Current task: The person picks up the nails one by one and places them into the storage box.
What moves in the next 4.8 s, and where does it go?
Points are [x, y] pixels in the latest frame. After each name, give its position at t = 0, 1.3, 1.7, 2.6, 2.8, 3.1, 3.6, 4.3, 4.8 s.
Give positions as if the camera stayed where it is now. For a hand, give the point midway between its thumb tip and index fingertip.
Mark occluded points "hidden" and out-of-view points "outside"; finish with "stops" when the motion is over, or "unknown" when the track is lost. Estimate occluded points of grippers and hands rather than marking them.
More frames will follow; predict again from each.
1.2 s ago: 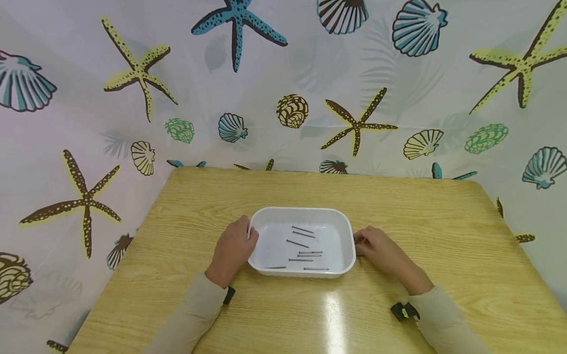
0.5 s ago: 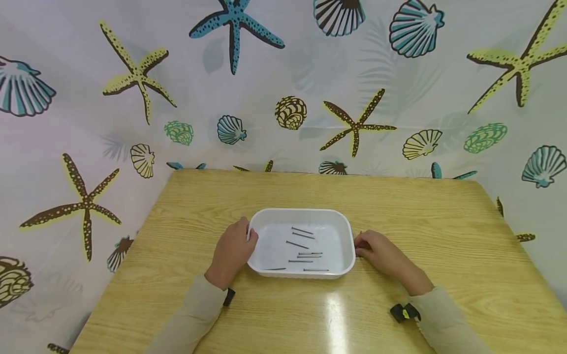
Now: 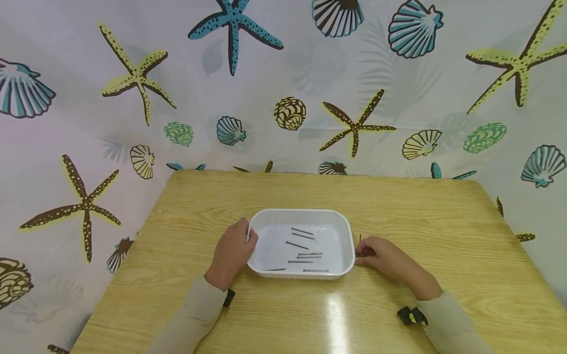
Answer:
dark metal nail: [361, 257] [361, 260] [367, 257] [377, 239] [373, 238] [366, 238] [349, 240] [328, 245] [313, 248]
right hand: [353, 254] [358, 258] [368, 254] [379, 238] [376, 237] [368, 237] [353, 239] [334, 244] [319, 247]

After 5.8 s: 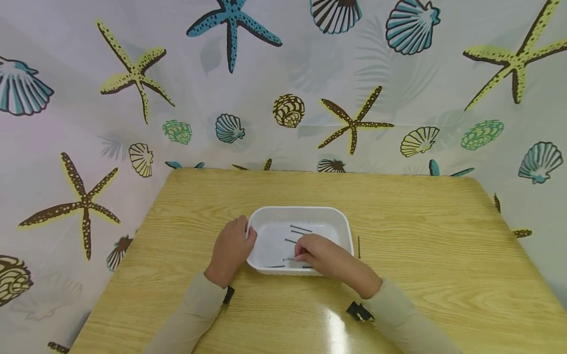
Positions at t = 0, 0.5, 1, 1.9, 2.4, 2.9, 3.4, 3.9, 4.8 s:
dark metal nail: [291, 259] [284, 262] [279, 263] [270, 266] stops
right hand: [298, 254] [292, 257] [287, 258] [280, 261] unknown

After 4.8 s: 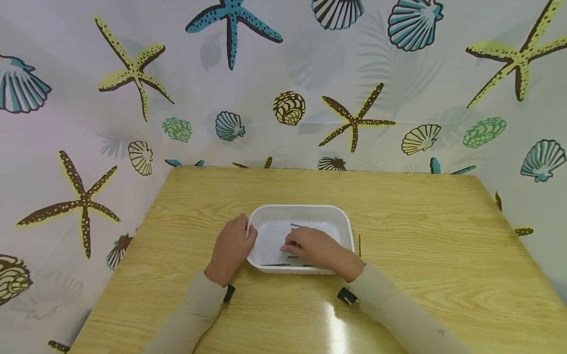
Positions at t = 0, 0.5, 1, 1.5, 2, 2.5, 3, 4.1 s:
dark metal nail: [360, 245] [360, 245] [360, 245] [360, 245] [360, 245] [358, 250] [363, 258] [361, 257]
right hand: [287, 247] [314, 233] [343, 217] [359, 225] [356, 236] [358, 241] [359, 253] [361, 253]

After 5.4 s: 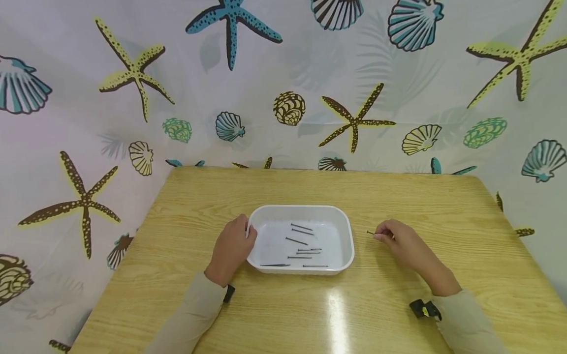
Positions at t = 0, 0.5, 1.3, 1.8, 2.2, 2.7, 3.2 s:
dark metal nail: [374, 234] [377, 221] [351, 225] [334, 227] [325, 230] [321, 237] hidden
right hand: [374, 234] [376, 222] [351, 226] [336, 228] [328, 230] [325, 235] unknown

